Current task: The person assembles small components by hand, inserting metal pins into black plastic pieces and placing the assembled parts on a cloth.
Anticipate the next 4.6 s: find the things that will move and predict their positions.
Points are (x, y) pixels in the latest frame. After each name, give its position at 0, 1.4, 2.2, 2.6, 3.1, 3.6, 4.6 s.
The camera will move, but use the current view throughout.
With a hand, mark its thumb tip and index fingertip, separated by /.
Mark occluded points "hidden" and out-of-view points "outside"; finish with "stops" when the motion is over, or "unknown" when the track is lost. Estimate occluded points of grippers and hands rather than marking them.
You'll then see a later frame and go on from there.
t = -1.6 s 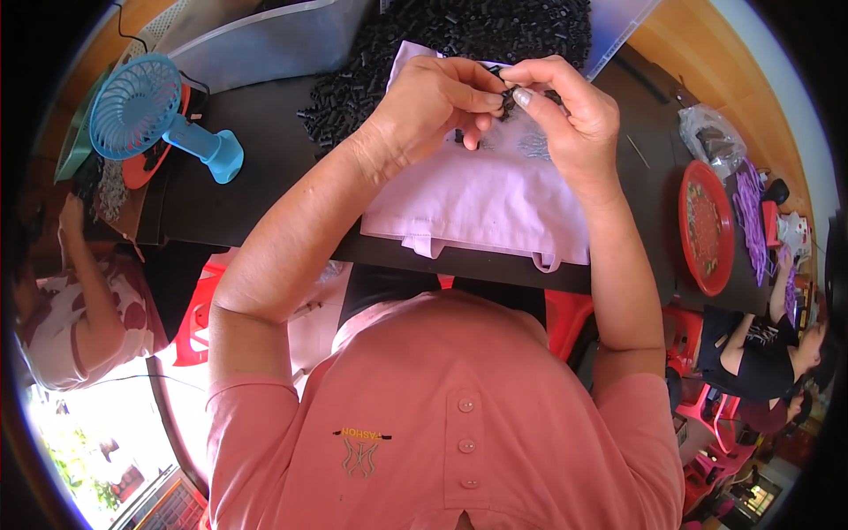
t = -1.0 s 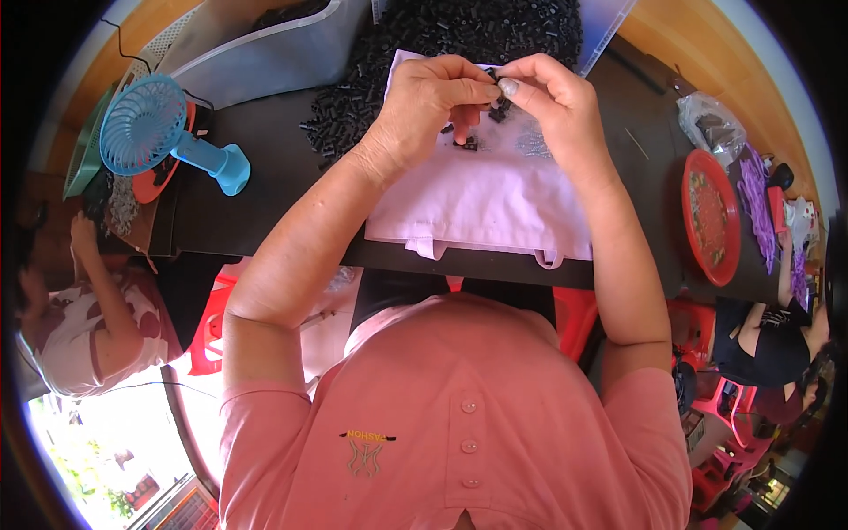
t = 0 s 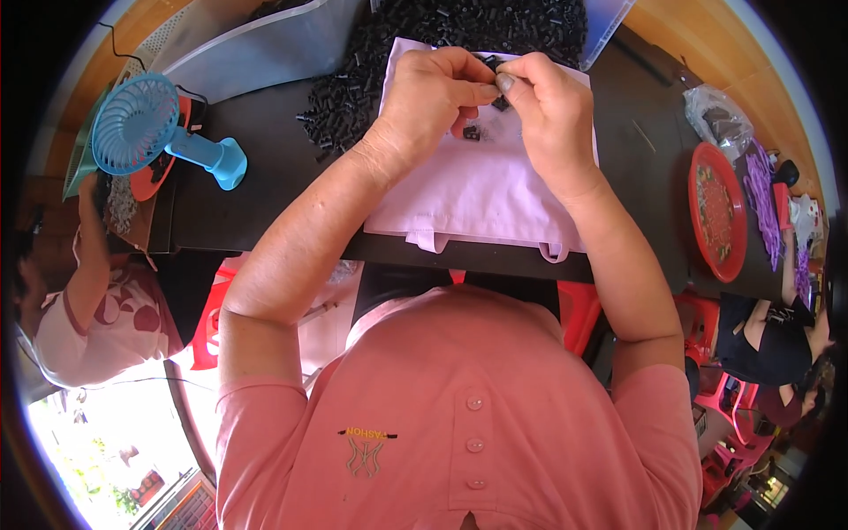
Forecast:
small black plastic clip: (500, 86) hidden hidden hidden (460, 69) (501, 72) (500, 85)
left hand: (493, 87)/(493, 88) (448, 64)/(453, 59) (437, 67)/(443, 65) (423, 57)/(432, 52) (445, 65)/(456, 59) (481, 75)/(485, 70) (490, 86)/(493, 84)
right hand: (505, 78)/(506, 76) (463, 72)/(471, 62) (455, 82)/(470, 72) (462, 73)/(473, 63) (483, 63)/(485, 60) (514, 58)/(508, 55) (508, 75)/(508, 71)

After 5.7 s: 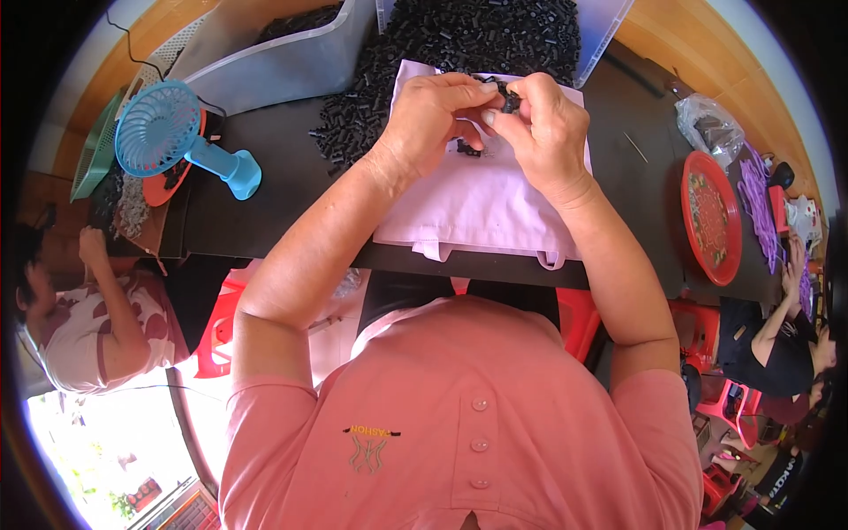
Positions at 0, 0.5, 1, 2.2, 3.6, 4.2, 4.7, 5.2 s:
left hand: (486, 85)/(496, 99) outside (445, 100)/(444, 92) (442, 130)/(449, 124) (452, 90)/(452, 93) (457, 115)/(458, 100) (473, 121)/(473, 111) (473, 112)/(472, 96)
right hand: (496, 112)/(515, 95) (509, 85)/(527, 57) (526, 76)/(530, 64) (506, 112)/(512, 104) (497, 103)/(500, 98) (505, 96)/(505, 94) (495, 104)/(496, 101) (492, 103)/(491, 102)

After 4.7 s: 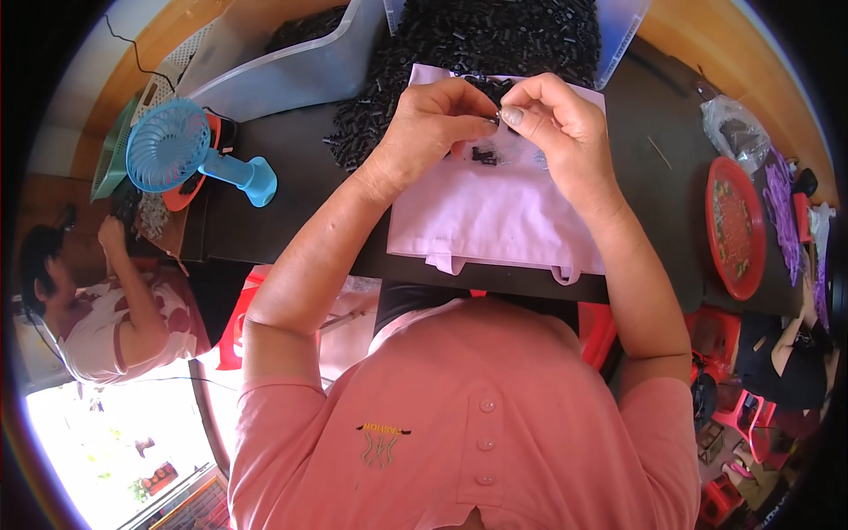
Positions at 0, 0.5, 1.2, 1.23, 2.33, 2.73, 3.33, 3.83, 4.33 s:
small black plastic piece: (500, 117) (497, 113) (493, 123) (493, 125) hidden hidden (475, 85) (490, 106) (492, 107)
left hand: (489, 128)/(489, 117) (488, 120)/(487, 102) (484, 113)/(479, 91) (487, 112)/(483, 92) (434, 55)/(432, 57) (440, 60)/(437, 61) (471, 93)/(468, 88) (491, 116)/(486, 111) (490, 113)/(490, 112)
right hand: (510, 112)/(512, 108) (507, 110)/(506, 109) (490, 130)/(494, 115) (491, 131)/(496, 114) (459, 113)/(453, 107) (453, 145)/(455, 137) (505, 94)/(502, 88) (501, 100)/(491, 91) (506, 104)/(496, 96)

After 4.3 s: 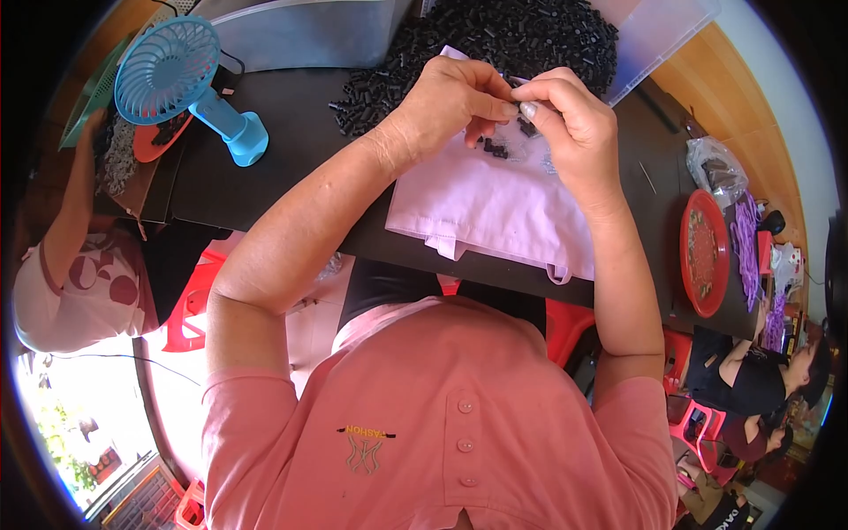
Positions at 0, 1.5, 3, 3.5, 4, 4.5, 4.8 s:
right hand: (530, 105)/(525, 95) (524, 110)/(526, 101) (535, 104)/(527, 91) (533, 105)/(528, 90) (527, 108)/(530, 99) (500, 123)/(518, 97) (509, 114)/(529, 101)

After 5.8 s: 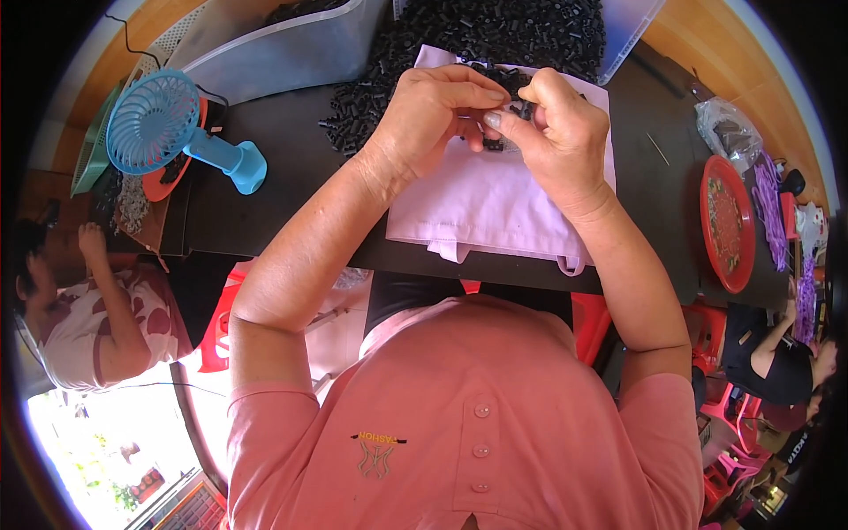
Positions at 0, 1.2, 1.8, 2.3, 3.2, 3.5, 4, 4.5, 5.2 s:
small black plastic piece: hidden hidden (504, 87) (511, 78) (502, 91) (500, 88) (500, 93) (499, 105) (506, 99)
left hand: (496, 93)/(504, 98) (478, 114)/(477, 106) (487, 77)/(497, 80) (450, 81)/(448, 77) (492, 98)/(488, 87) (492, 89)/(491, 78) (490, 109)/(503, 67) (491, 121)/(509, 76) (499, 88)/(497, 89)
right hand: (496, 120)/(530, 106) (526, 73)/(535, 71) (504, 96)/(508, 79) (521, 84)/(522, 77) (516, 88)/(519, 82) (510, 94)/(511, 89) (516, 93)/(514, 84) (512, 111)/(509, 102) (501, 108)/(511, 95)

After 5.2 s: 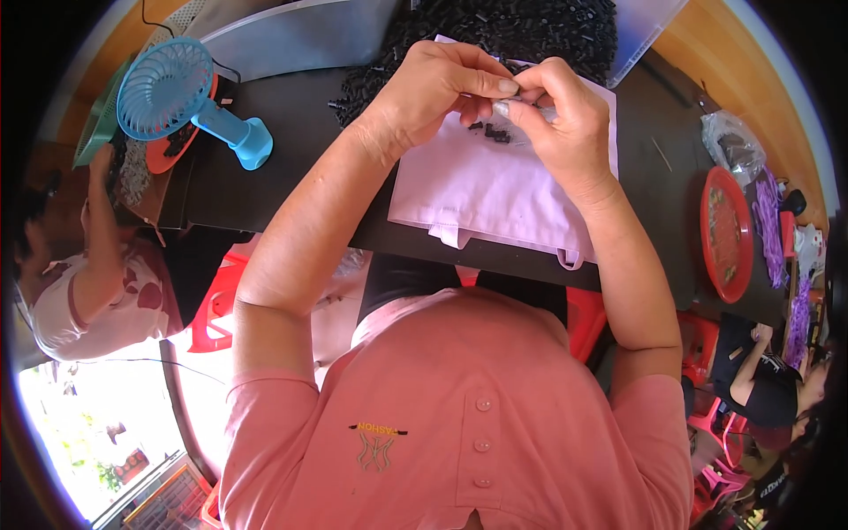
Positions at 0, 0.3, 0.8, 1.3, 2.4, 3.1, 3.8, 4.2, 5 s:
small black plastic piece: (517, 93) (521, 98) hidden hidden hidden hidden (466, 44) (510, 80) (512, 78)
left hand: (510, 81)/(508, 83) (515, 92)/(505, 97) (463, 34)/(458, 41) (449, 23)/(446, 32) (453, 24)/(449, 32) (451, 26)/(452, 33) (460, 35)/(457, 43) (501, 72)/(504, 75) (504, 78)/(505, 78)
right hand: (510, 102)/(521, 89) (512, 101)/(523, 91) (523, 82)/(524, 72) (502, 86)/(490, 75) (494, 93)/(486, 84) (474, 81)/(460, 77) (488, 97)/(483, 92) (526, 64)/(520, 56) (519, 67)/(515, 61)

